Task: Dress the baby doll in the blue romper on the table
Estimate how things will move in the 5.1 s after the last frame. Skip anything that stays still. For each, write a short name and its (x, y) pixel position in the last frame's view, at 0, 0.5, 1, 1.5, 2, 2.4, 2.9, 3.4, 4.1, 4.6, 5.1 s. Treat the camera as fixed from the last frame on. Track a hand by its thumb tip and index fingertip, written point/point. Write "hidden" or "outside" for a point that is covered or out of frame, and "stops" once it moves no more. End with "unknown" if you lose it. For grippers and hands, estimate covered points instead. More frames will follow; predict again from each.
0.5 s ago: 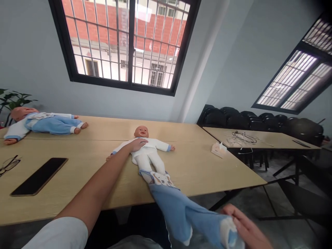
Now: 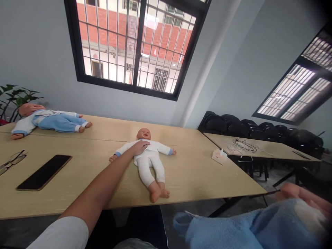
blue romper: (192, 199) (208, 182) (183, 170) (171, 120) (152, 166) (152, 170) (151, 168) (150, 165) (150, 165) (152, 164) (153, 168)
left hand: (149, 145)/(151, 145) (185, 224)/(176, 170) (162, 180)/(163, 166) (146, 116)/(147, 114) (143, 155)/(145, 153) (147, 148)/(145, 148) (145, 152)/(141, 153) (145, 153)/(146, 155) (143, 147)/(143, 149) (143, 150)/(146, 151) (142, 161)/(144, 159)

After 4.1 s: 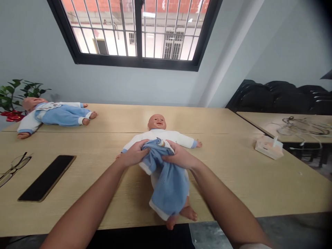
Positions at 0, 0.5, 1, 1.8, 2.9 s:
baby doll in white underclothes: (158, 140) (158, 140) (158, 140) (158, 140) (164, 132)
blue romper: (166, 173) (169, 173) (172, 178) (179, 199) (173, 192)
left hand: (154, 147)/(156, 147) (154, 152)/(160, 150) (155, 168)/(157, 162) (166, 217)/(178, 207) (159, 197)/(165, 193)
right hand: (162, 157)/(157, 144) (166, 159)/(156, 152) (163, 167)/(161, 166) (162, 153)/(159, 161) (164, 140)/(162, 141)

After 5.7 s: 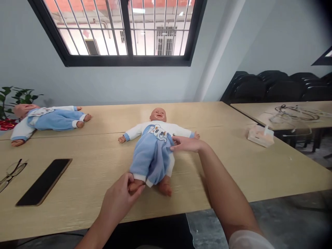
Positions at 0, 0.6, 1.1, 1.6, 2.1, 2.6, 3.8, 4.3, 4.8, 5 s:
blue romper: (153, 154) (156, 155) (156, 154) (155, 156) (157, 157) (156, 160) (158, 161) (158, 160) (162, 172) (163, 171)
left hand: (140, 184)/(132, 184) (154, 156)/(150, 145) (158, 138)/(156, 139) (159, 140)/(159, 141) (163, 157)/(167, 149) (157, 151)/(159, 149) (158, 160)/(160, 156) (154, 158)/(156, 143) (154, 180)/(168, 182) (157, 175)/(168, 174)
right hand: (169, 145)/(170, 144) (168, 142)/(163, 138) (168, 151)/(167, 149) (161, 145)/(158, 146) (164, 147)/(160, 148) (160, 150)/(158, 150) (162, 152)/(161, 153) (168, 161)/(168, 159) (179, 140)/(172, 142) (166, 150)/(167, 134)

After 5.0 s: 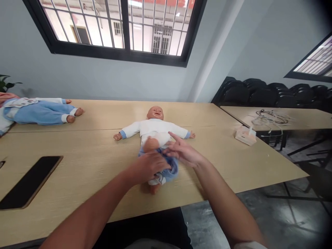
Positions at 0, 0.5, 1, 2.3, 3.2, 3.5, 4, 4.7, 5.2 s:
blue romper: (164, 167) (164, 168) (164, 166) (162, 150) (161, 149) (163, 150) (163, 152) (161, 151) (165, 151)
left hand: (159, 171)/(169, 170) (158, 170)/(169, 172) (155, 167)/(167, 163) (160, 154)/(158, 142) (175, 179)/(179, 167) (162, 155)/(165, 147) (157, 149)/(154, 145) (140, 135)/(136, 132) (154, 147)/(153, 144)
right hand: (170, 146)/(168, 131) (163, 137)/(169, 130) (166, 140)/(173, 128) (172, 133)/(162, 129) unknown

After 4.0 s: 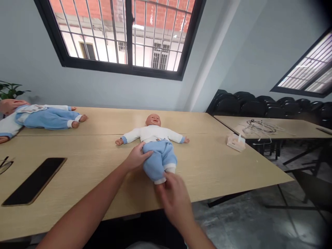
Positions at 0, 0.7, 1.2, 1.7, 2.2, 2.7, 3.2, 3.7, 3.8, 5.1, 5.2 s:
baby doll in white underclothes: (155, 141) (154, 140) (154, 142) (154, 141) (156, 143) (159, 146) (156, 145) (150, 144) (150, 143) (153, 147) (152, 147)
blue romper: (159, 154) (157, 154) (160, 154) (161, 153) (162, 153) (163, 155) (156, 153) (147, 154) (146, 154) (156, 160) (157, 161)
left hand: (154, 151)/(151, 149) (139, 140)/(135, 137) (151, 150)/(150, 148) unknown
right hand: (163, 186)/(163, 172) (165, 184)/(169, 177) (177, 178)/(176, 173) (181, 171)/(180, 167) (184, 180)/(187, 176) (166, 200)/(174, 198) (175, 177)/(173, 177) (158, 159)/(157, 159) (159, 159)/(157, 158) unknown

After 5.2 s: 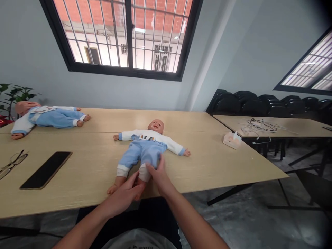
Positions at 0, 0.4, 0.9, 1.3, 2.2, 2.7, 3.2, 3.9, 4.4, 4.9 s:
blue romper: (144, 151) (144, 151) (144, 146) (137, 131) (132, 130) (133, 132) (130, 132) (130, 132) (131, 133) (132, 134)
left hand: (144, 183)/(144, 169) (142, 164)/(147, 162) (137, 135)/(136, 136) (133, 131)/(135, 134) (132, 136)/(133, 133) (135, 138)/(136, 135) (131, 138)/(130, 136) (136, 137)/(136, 133) stops
right hand: (151, 163)/(161, 151) (163, 163)/(166, 149) (140, 136)/(142, 134) (139, 129)/(140, 132) (142, 133)/(142, 137) (143, 133)/(141, 133) (146, 134)/(144, 130) (144, 133)/(145, 130) (141, 135)/(142, 132) (143, 131)/(143, 131)

